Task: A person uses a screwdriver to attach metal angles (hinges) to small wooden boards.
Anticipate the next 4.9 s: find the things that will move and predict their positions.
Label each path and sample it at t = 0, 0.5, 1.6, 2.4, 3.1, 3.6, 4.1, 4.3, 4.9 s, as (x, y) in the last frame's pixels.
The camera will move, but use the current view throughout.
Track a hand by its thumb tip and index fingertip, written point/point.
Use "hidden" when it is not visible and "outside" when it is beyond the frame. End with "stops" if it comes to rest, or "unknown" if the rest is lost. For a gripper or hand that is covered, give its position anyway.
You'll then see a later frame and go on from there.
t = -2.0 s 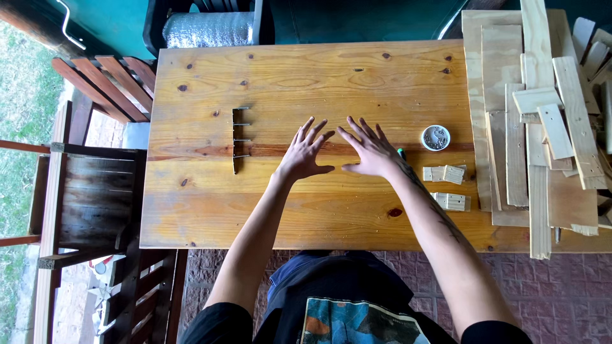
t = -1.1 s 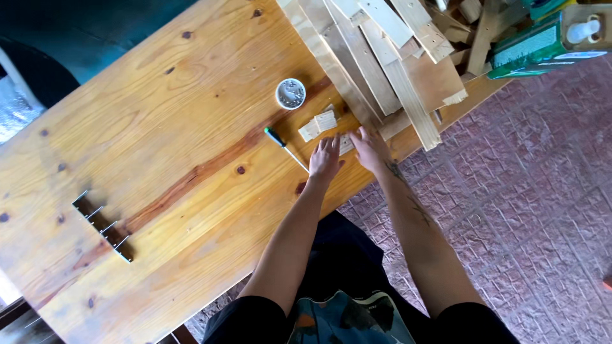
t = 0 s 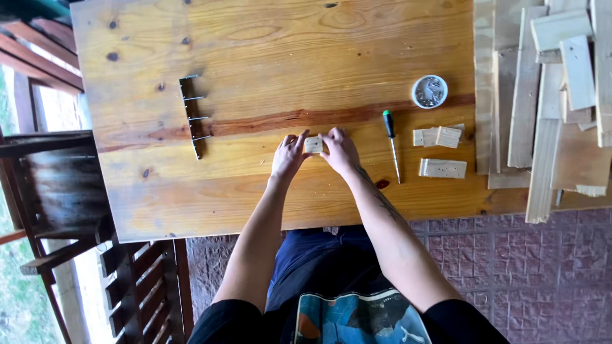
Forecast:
small wooden block: (313, 144) (307, 142) (299, 147) (299, 143) stops
metal angle bracket: (197, 146) (197, 146) (302, 140) stops
left hand: (311, 154)/(308, 130) (308, 152)/(299, 126) (290, 152)/(291, 153) (294, 141)/(288, 133) (300, 140)/(291, 134) (300, 143)/(289, 133) (299, 143)/(289, 136) (301, 151)/(290, 153) (321, 166)/(309, 143)
right hand: (322, 154)/(320, 135) (319, 152)/(316, 131) (312, 152)/(309, 135) (305, 142)/(303, 131) (310, 137)/(309, 130) stops

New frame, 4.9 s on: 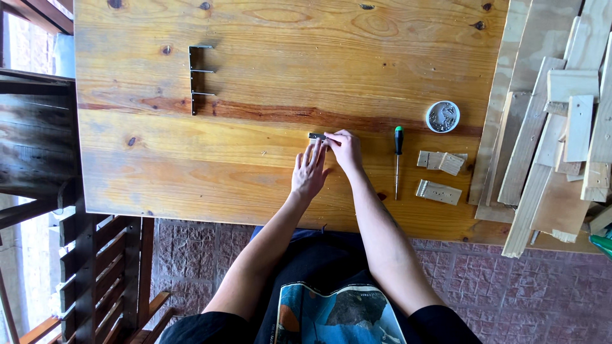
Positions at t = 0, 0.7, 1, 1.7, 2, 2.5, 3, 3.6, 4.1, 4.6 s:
left hand: (330, 169)/(324, 144) (330, 168)/(323, 144) (329, 168)/(324, 144) (324, 163)/(327, 142) (320, 160)/(329, 141) (320, 158)/(328, 140) (320, 161)/(331, 143) stops
right hand: (325, 139)/(322, 132) (323, 140)/(323, 135) (324, 141)/(322, 136) (376, 136)/(375, 133) (443, 120)/(443, 120) (437, 118)/(445, 116) (452, 116)/(450, 111) (448, 119)/(446, 112) (448, 115)/(444, 116) (432, 117)/(433, 116)

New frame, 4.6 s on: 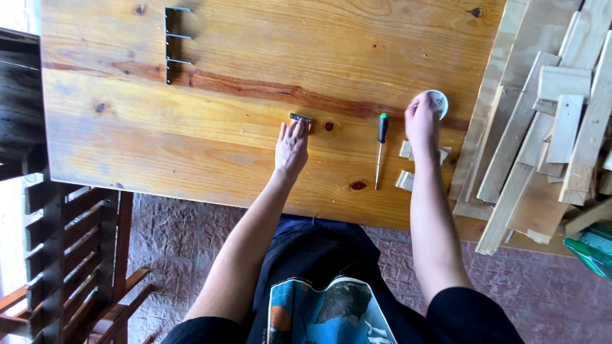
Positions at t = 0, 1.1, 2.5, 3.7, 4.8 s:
screwdriver with black and green handle: (380, 150) (380, 150) (378, 152) (311, 139) (306, 135)
small screw: hidden (302, 119) hidden (284, 132) (283, 134)
left hand: (302, 141)/(307, 121) (299, 141)/(305, 124) (300, 133)/(298, 131) stops
right hand: (415, 104)/(415, 103) (303, 117)/(302, 116) (367, 126)/(383, 121) (299, 141)/(307, 134) (299, 142)/(297, 130)

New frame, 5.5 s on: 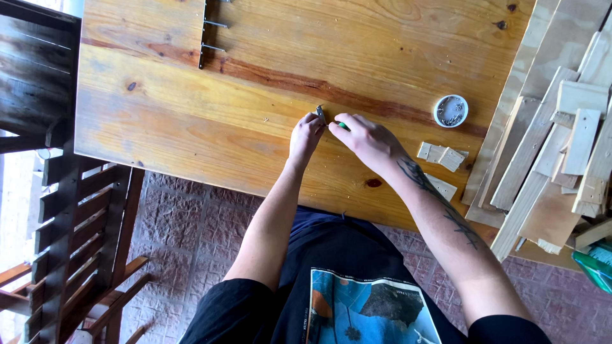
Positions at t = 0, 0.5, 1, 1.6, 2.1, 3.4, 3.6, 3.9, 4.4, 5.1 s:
screwdriver with black and green handle: (337, 124) (337, 128) (335, 127) (331, 126) (329, 129) (335, 129) (335, 129) (371, 146) (377, 155) (382, 152)
left hand: (324, 127)/(323, 125) (324, 127)/(324, 126) (324, 128)/(322, 126) (323, 128)/(321, 125) (323, 128)/(321, 125) (323, 128)/(321, 125) (323, 128)/(322, 126) (320, 129)/(319, 127) (316, 143)/(323, 129) (317, 142)/(324, 120)
right hand: (336, 136)/(336, 126) (338, 137)/(335, 131) (340, 138)/(335, 129) (333, 134)/(333, 120) (333, 138)/(331, 125) (337, 136)/(334, 128) (336, 137)/(337, 125) (375, 152)/(384, 156) (381, 163)/(389, 169) (456, 107)/(454, 110)

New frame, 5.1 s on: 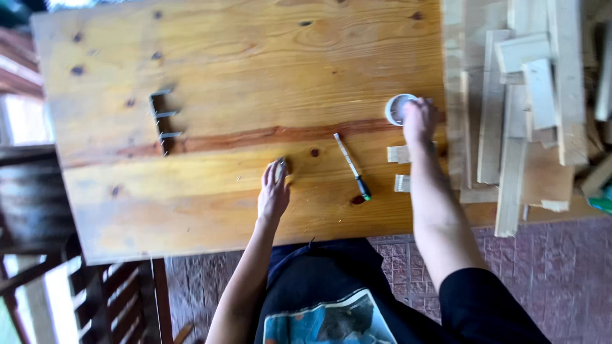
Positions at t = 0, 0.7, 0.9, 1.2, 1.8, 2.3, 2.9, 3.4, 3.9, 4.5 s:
screwdriver with black and green handle: (354, 169) (354, 169) (354, 169) (354, 169) (354, 169) (354, 169) (354, 169) (354, 169) (347, 176) (306, 176)
small screw: hidden (294, 171) (289, 170) (284, 166) hidden hidden hidden hidden hidden (266, 171)
left hand: (288, 184)/(286, 163) (280, 173)/(278, 155) (279, 174)/(277, 157) (277, 173)/(275, 159) (276, 175)/(273, 161) (276, 175)/(273, 160) (277, 173)/(270, 158) (277, 168)/(275, 164) stops
right hand: (406, 106)/(405, 108) (299, 169)/(296, 165) (291, 166)/(289, 164) (284, 165)/(283, 162) (279, 164)/(279, 164) (280, 163)/(279, 164) (279, 164)/(278, 165) (280, 164)/(281, 165) (348, 189)/(357, 185) (303, 183)/(304, 177)

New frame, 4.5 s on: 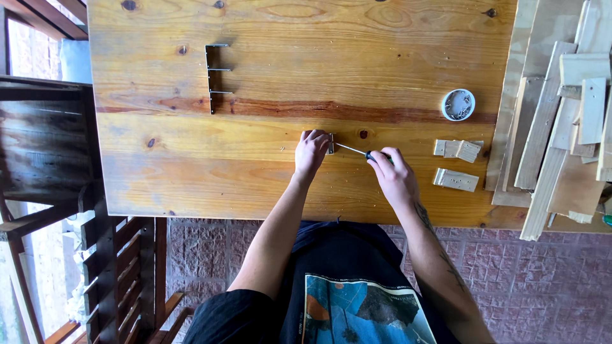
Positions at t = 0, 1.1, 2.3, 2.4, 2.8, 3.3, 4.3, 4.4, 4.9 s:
screwdriver with black and green handle: (364, 154) (363, 153) (347, 146) (343, 143) stops
right hand: (369, 160)/(372, 154) (364, 160)/(369, 153) (355, 156)/(350, 153) (348, 149)/(346, 149) (355, 149)/(350, 150) (346, 146)/(349, 144) (345, 146)/(346, 141) (344, 148)/(346, 141) (342, 143)/(349, 134)

